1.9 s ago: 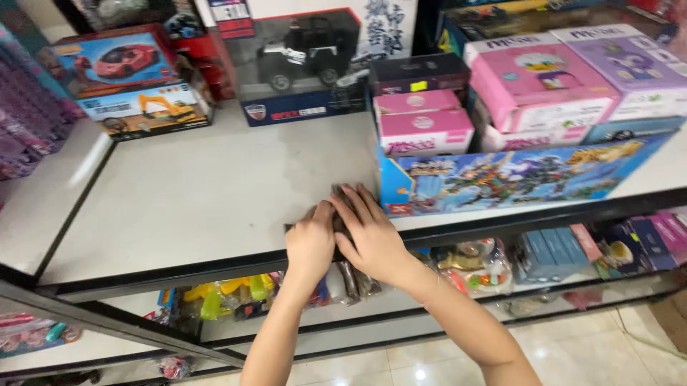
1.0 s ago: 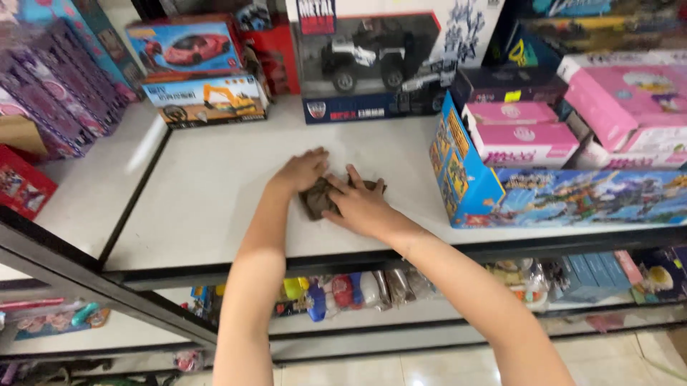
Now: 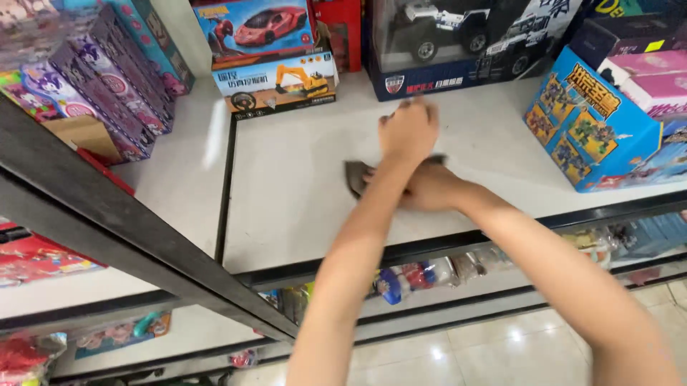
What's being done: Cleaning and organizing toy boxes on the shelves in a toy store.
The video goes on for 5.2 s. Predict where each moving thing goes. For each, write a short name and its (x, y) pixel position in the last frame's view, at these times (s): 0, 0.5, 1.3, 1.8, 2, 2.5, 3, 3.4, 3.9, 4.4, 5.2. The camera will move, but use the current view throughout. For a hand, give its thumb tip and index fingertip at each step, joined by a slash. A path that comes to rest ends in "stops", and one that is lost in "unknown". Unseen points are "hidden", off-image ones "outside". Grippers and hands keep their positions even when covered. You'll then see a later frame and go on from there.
brown cleaning cloth: (389, 179) (380, 137) (362, 104) (354, 85) (351, 88) (373, 120) (480, 154) (438, 165) (417, 166) (402, 163) (402, 163)
blue display carton of pink and purple boxes: (628, 118) (628, 118) (628, 118) (628, 118) (628, 118) (628, 118) (628, 118) (628, 118) (628, 118) (616, 107) (575, 113)
left hand: (429, 106)/(423, 106) (343, 142)/(344, 126) (340, 140)/(334, 127) (340, 142)/(336, 129) (339, 141)/(337, 136) (351, 133)/(346, 123) (364, 153)/(359, 136) (367, 150)/(362, 129) (401, 144)/(394, 130) (609, 175)/(543, 101) (577, 168)/(514, 112)
right hand: (386, 201)/(372, 182) (360, 149)/(370, 129) (341, 102)/(344, 93) (342, 88)/(342, 79) (342, 92)/(342, 89) (348, 132)/(341, 117) (466, 163)/(468, 146) (418, 176)/(416, 158) (411, 194)/(406, 159) outside outside

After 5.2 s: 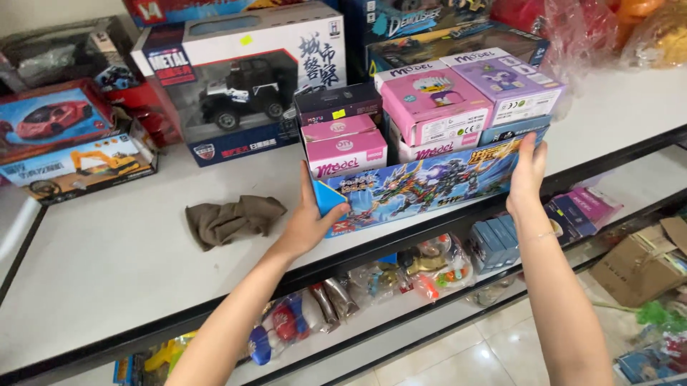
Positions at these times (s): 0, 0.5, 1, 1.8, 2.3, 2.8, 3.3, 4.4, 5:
brown cleaning cloth: (234, 220) (205, 238) (160, 245) (169, 279) outside outside outside outside outside
blue display carton of pink and purple boxes: (427, 145) (441, 144) stops
left hand: (346, 207)/(297, 163) (218, 236)/(227, 221) (100, 233)/(136, 209) (40, 326)/(42, 274) outside outside outside outside outside
right hand: (535, 133)/(527, 130) (330, 211)/(329, 198) (135, 231)/(135, 212) (210, 247)/(184, 246) outside outside outside outside outside

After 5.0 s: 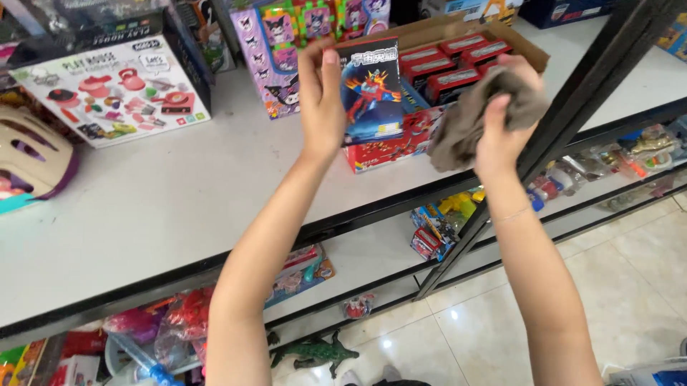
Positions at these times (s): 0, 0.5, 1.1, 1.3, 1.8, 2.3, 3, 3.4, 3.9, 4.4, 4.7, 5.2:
brown cleaning cloth: (483, 116) (411, 140) (310, 150) (275, 167) (301, 154) (278, 156) (278, 158) (287, 153) (269, 166) (272, 163) (265, 164) (258, 164)
small red and black robot toy box: (370, 91) (379, 134) (277, 130) (257, 143) (274, 151) (263, 147) (272, 159) (273, 151) (268, 151) (278, 148) (272, 149) (270, 159)
left hand: (335, 58)/(335, 43) (353, 100)/(353, 87) (240, 111)/(262, 85) (214, 114)/(246, 106) (236, 125)/(260, 134) (273, 163)/(250, 134) (271, 173)/(256, 145) (266, 168)/(252, 143) (263, 164)/(253, 140) (265, 169)/(257, 147) (267, 171)/(251, 142) (268, 174)/(258, 143)
right hand: (495, 92)/(523, 66) (387, 128)/(414, 80) (289, 146)/(307, 89) (254, 172)/(264, 83) (284, 116)/(293, 117) (260, 137)/(261, 99) (250, 137)/(259, 112) (269, 111)/(269, 103) (237, 156)/(235, 115) (243, 149)/(246, 125) (240, 156)/(240, 122) (235, 147)/(243, 115)

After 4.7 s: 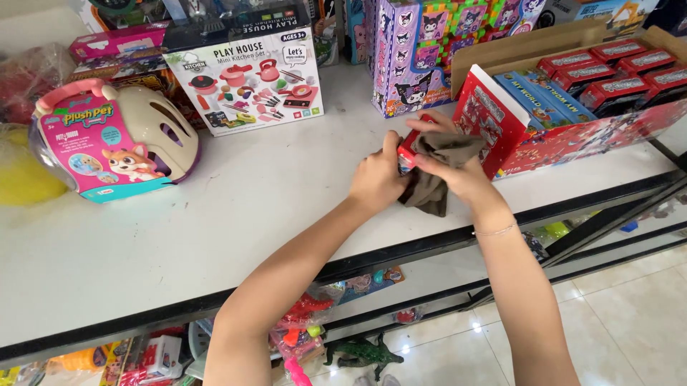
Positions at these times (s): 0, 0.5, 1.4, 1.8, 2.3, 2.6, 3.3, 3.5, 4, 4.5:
brown cleaning cloth: (436, 169) (433, 169) (451, 159) (437, 165) (425, 169) (437, 173) (426, 181) (447, 174) (455, 154) (448, 176)
small red and black robot toy box: (410, 152) (403, 162) (411, 129) (420, 152) (402, 165) (410, 162) (405, 166) (421, 168) (409, 166) (416, 158)
left hand: (405, 174)/(396, 144) (403, 176)/(399, 145) (408, 150)/(365, 92) (400, 174)/(403, 152) (403, 182)/(395, 156) (406, 186)/(405, 146) (399, 187)/(403, 153) (409, 182)/(411, 154) (411, 206)/(374, 134) (411, 198)/(374, 128)
right hand: (414, 160)/(410, 126) (413, 150)/(420, 118) (437, 130)/(443, 109) (381, 153)/(374, 131) (394, 141)/(399, 124) (425, 117)/(424, 112) (413, 126)/(411, 122) (440, 118)/(430, 130) (470, 116)/(485, 96) (393, 180)/(386, 166)

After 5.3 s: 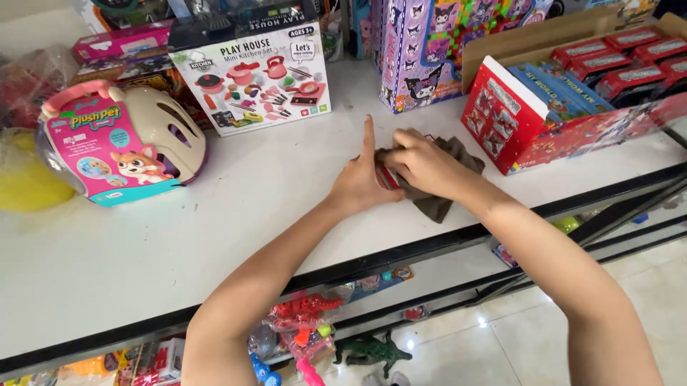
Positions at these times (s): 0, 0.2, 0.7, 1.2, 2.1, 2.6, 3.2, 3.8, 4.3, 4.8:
brown cleaning cloth: (442, 177) (444, 177) (445, 178) (450, 183) (447, 154) (461, 167) (430, 177) (434, 184) (416, 185) (418, 184)
small red and black robot toy box: (392, 172) (406, 160) (407, 162) (409, 156) (410, 149) (399, 152) (395, 157) (386, 147) (393, 154) (390, 157)
left hand: (400, 196)/(365, 116) (402, 196)/(358, 114) (401, 196)/(363, 117) (396, 193)/(367, 114) (395, 186)/(391, 121) (393, 175)/(374, 159) (398, 175)/(378, 159) (375, 164)/(384, 127) (365, 134)/(388, 133) (385, 154)/(380, 129)
right hand: (395, 171)/(385, 167) (410, 184)/(396, 182) (413, 184)/(402, 179) (393, 175)/(393, 174) (449, 105)/(447, 101) (401, 150)/(400, 143) (422, 120)/(426, 119) (409, 150)/(406, 130) (381, 182)/(392, 126) (399, 156)/(414, 111)

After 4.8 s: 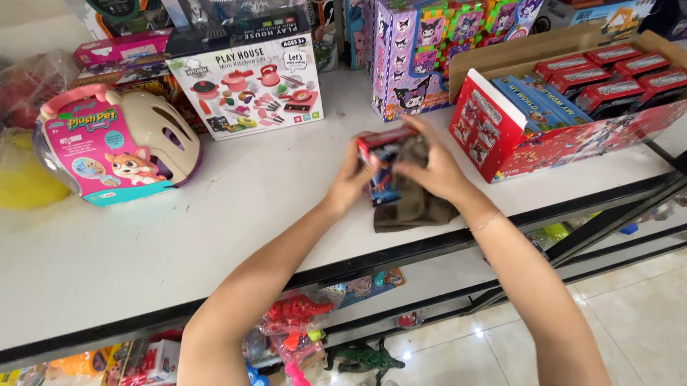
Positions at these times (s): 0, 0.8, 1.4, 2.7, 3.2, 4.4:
brown cleaning cloth: (413, 191) (414, 206) (420, 184) outside outside (401, 179)
small red and black robot toy box: (386, 164) (377, 157) (380, 155) (349, 142) stops
small red and black robot toy box: (612, 95) (612, 95) (612, 95) (630, 87) (620, 89) (384, 172)
left hand: (381, 161)/(377, 137) (356, 147)/(353, 132) (384, 170)/(369, 137) (595, 110)/(596, 87) (579, 103)/(589, 74) (384, 185)/(377, 144)
right hand: (395, 163)/(410, 120) (389, 183)/(398, 124) (435, 130)/(440, 122) (657, 99)/(666, 78) (637, 103)/(642, 71) (381, 143)/(393, 133)

